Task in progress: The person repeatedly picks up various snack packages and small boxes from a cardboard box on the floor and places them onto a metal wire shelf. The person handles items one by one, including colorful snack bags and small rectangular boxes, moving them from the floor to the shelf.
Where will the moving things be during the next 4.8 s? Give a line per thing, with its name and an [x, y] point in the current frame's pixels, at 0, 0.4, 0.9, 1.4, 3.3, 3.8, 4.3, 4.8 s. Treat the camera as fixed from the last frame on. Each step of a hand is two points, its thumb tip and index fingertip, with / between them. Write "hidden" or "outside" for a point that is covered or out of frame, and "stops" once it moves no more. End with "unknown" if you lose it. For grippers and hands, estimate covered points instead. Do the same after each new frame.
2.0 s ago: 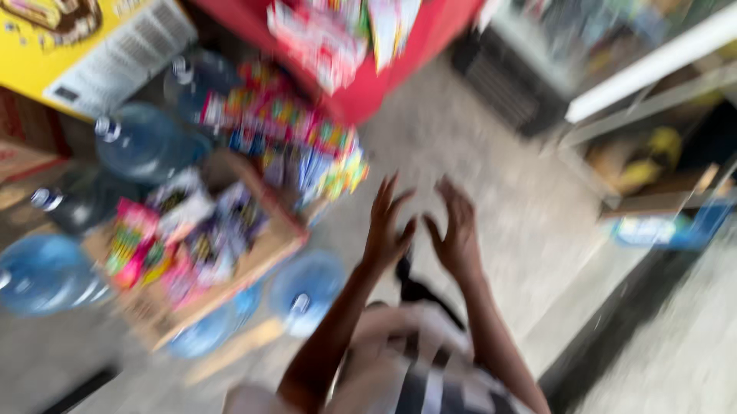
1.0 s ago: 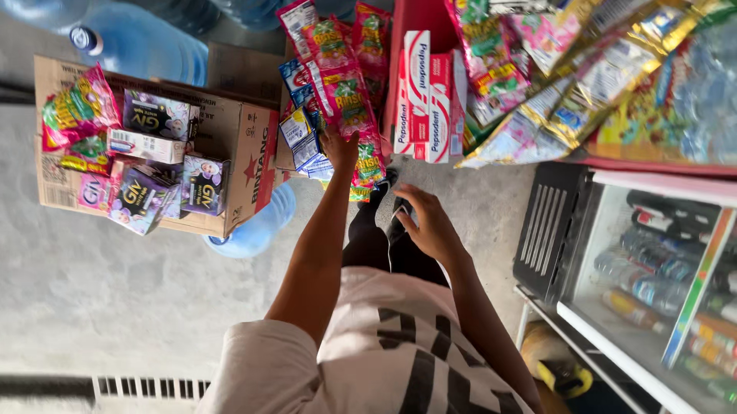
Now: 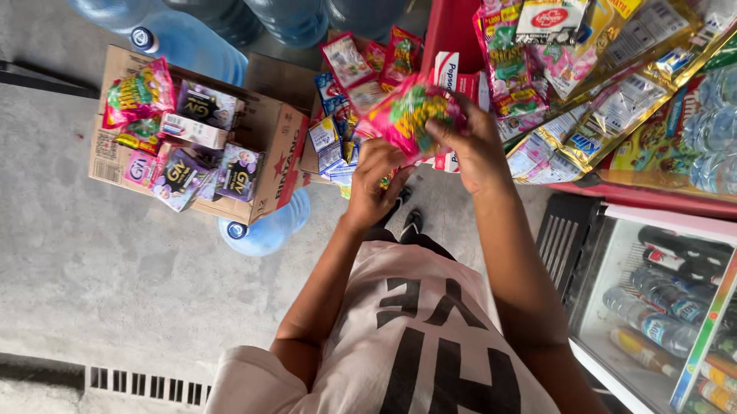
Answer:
pink Rinso detergent sachet strip: [403, 113] [397, 46] [630, 317] outside outside outside outside outside
left hand: [406, 173]/[402, 164] [375, 102]/[332, 71] [394, 241]/[395, 204] outside outside outside outside outside
right hand: [431, 127]/[431, 95] [433, 54]/outside outside outside outside unknown

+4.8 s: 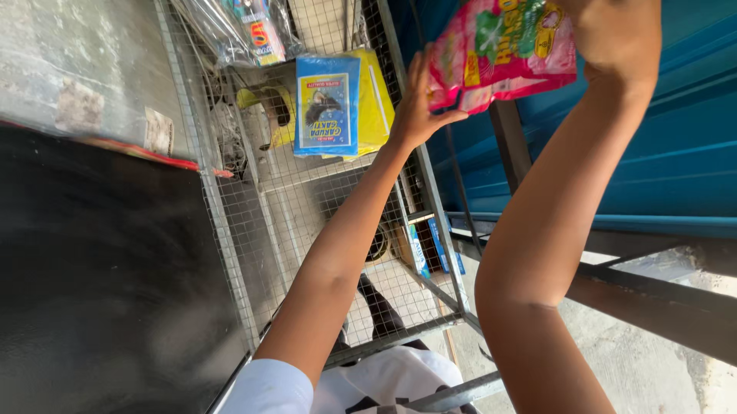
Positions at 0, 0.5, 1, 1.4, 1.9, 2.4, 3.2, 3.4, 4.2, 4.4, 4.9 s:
pink Rinso detergent sachet strip: [501, 52] [484, 97] [494, 87] [493, 89] [468, 113] [423, 161] [409, 89] [406, 47] [406, 47] hidden hidden
left hand: [454, 103]/[426, 56] [458, 131]/[440, 75] [425, 93]/[447, 60] [448, 67]/[449, 65] [440, 94]/[440, 91] [442, 128]/[436, 108] [369, 128]/[365, 117] [357, 129]/[353, 116] [301, 299]/[206, 273] outside outside
right hand: [562, 2]/[560, 4] [489, 61]/[492, 55] [542, 39]/[545, 37] [525, 53]/[525, 46] [535, 45]/[537, 51] [446, 132]/[456, 130] [428, 46]/[435, 42] outside [235, 253]/[244, 203] outside outside

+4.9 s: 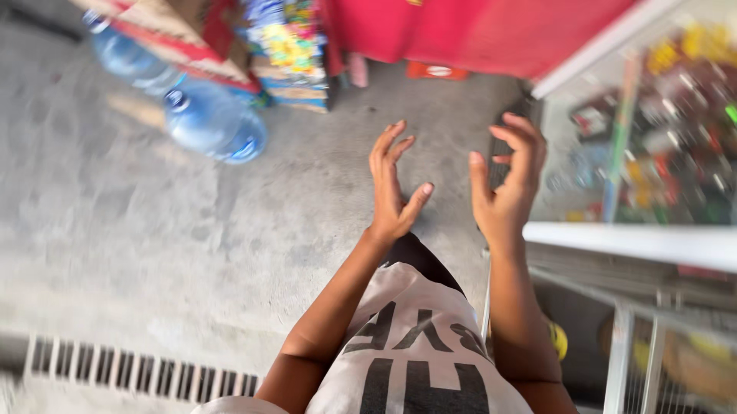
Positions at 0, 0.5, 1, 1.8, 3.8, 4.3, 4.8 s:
left hand: [434, 183]/[409, 136] [308, 72]/[282, 54] [275, 18]/[256, 11] outside outside unknown
right hand: [478, 155]/[498, 131] [316, 42]/[316, 20] [289, 3]/outside outside outside unknown

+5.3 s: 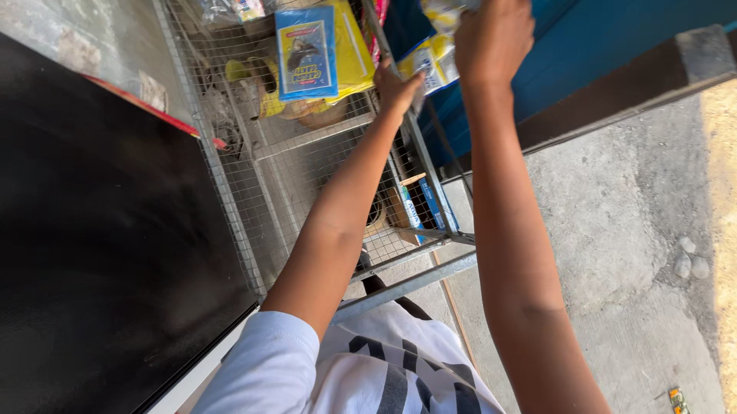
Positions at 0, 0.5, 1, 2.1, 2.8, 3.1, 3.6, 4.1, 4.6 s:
white, blue and yellow sachet strip: [435, 52] [454, 38] [438, 58] [394, 43] [376, 111] [376, 111] hidden hidden hidden
left hand: [420, 76]/[388, 59] [429, 78]/[416, 48] [423, 66]/[422, 51] [364, 62]/[361, 47] [306, 126]/[267, 102] outside outside outside outside
right hand: [474, 15]/[490, 0] outside [465, 40]/[470, 17] [406, 17]/[404, 17] unknown

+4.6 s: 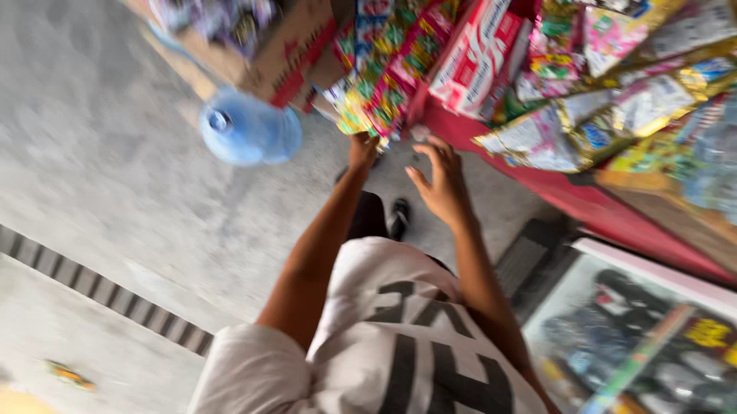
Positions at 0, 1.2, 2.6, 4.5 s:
dark pink and green sachet strip: [409, 69] [399, 44] outside outside
left hand: [381, 129]/[367, 125] [389, 57]/[386, 51] outside unknown
right hand: [408, 169]/[417, 146] [455, 42]/[416, 25] outside outside

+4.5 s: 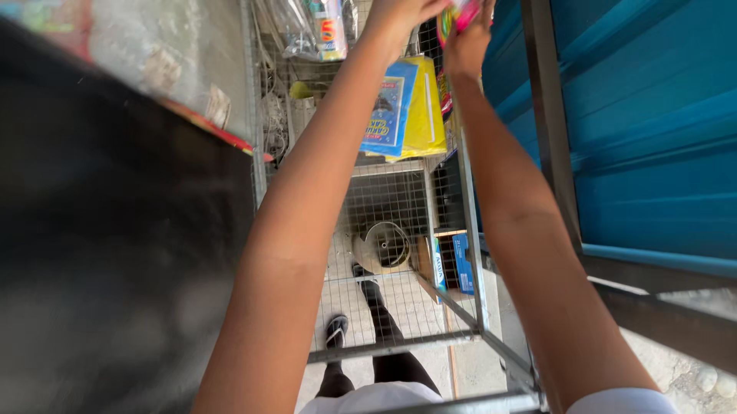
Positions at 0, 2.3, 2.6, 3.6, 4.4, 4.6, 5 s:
dark pink and green sachet strip: [461, 17] hidden [473, 31] [379, 113] hidden hidden hidden

